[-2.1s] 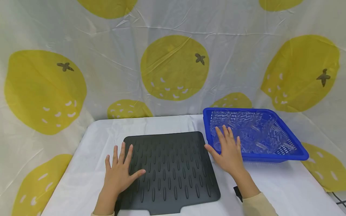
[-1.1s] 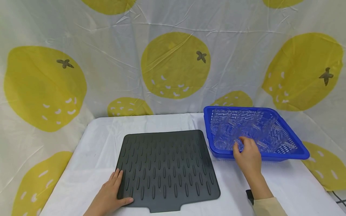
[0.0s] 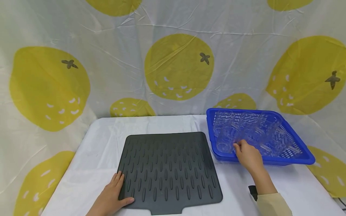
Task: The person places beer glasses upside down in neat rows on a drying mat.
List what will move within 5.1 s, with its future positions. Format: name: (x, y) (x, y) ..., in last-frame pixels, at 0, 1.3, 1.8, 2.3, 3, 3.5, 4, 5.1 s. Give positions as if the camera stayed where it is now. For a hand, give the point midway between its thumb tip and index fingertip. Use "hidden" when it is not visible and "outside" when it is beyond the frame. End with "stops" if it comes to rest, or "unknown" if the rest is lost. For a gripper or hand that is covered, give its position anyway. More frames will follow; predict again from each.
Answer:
clear glass beer mug: (227, 139) (229, 139) (227, 135) (227, 131) (218, 131) (207, 136) (195, 144) (174, 156)
right hand: (241, 145) (244, 138) (245, 135) (245, 131) (237, 133) (226, 138) (216, 146) (193, 154)

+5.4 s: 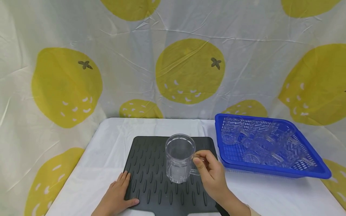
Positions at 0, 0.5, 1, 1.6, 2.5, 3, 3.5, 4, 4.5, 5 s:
clear glass beer mug: (180, 159) (179, 159) (179, 158) (180, 159) (178, 162) (172, 167) (169, 176) (171, 180) (169, 177) (165, 170)
left hand: (138, 188) (164, 167) (178, 167) (180, 168) (173, 173) (178, 168) (179, 163) (177, 161) (172, 158) (164, 151)
right hand: (198, 159) (197, 158) (198, 159) (199, 160) (196, 164) (192, 172) (189, 180) (193, 177) (194, 165) (189, 157)

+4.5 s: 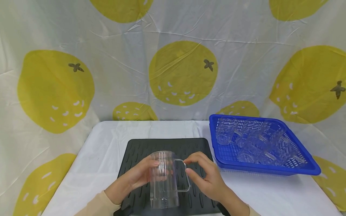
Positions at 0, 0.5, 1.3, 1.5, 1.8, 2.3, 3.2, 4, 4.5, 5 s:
clear glass beer mug: (164, 180) (160, 173) (150, 165) (147, 162) (142, 154) (138, 142) (137, 139) stops
left hand: (167, 161) (158, 154) (151, 153) (148, 151) (144, 145) (139, 136) (139, 132) (137, 128) (130, 121) (132, 131)
right hand: (189, 167) (184, 159) (168, 155) (164, 152) (159, 147) (154, 139) (152, 136) (152, 135) (154, 134) (160, 138)

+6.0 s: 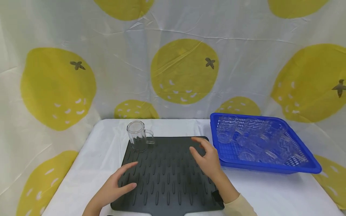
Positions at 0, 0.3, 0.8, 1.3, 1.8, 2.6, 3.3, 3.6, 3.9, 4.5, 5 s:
clear glass beer mug: (252, 149) (252, 149) (252, 149) (252, 149) (252, 149) (250, 147) (251, 147) (253, 146) (253, 145) (253, 139) (243, 135)
left hand: (139, 173) (139, 182) (138, 188) (138, 191) stops
right hand: (194, 144) (210, 144) (244, 146) (276, 149) (276, 151) (268, 152) (268, 149) (271, 146) (274, 142) (274, 138) (265, 135)

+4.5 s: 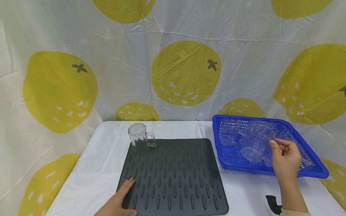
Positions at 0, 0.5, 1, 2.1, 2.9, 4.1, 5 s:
clear glass beer mug: (256, 143) (245, 138) (225, 137) (190, 147) (177, 153) (178, 156) (174, 176)
left hand: (139, 195) (139, 195) (139, 196) (139, 196) (140, 195) (170, 171) (178, 168)
right hand: (278, 141) (269, 139) (248, 138) (209, 148) (196, 152) (195, 157) (192, 174)

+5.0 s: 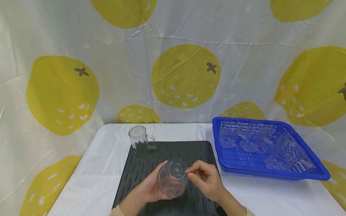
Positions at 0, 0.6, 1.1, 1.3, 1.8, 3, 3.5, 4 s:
clear glass beer mug: (174, 178) (173, 187) (176, 187) (176, 187) (174, 180) (173, 163) (173, 164) (172, 161)
left hand: (178, 170) (180, 171) (177, 167) (175, 165) (171, 159) (174, 155) (176, 154) (174, 149)
right hand: (192, 176) (193, 184) (193, 170) (197, 165) (201, 158) (190, 155) (189, 156) (187, 152)

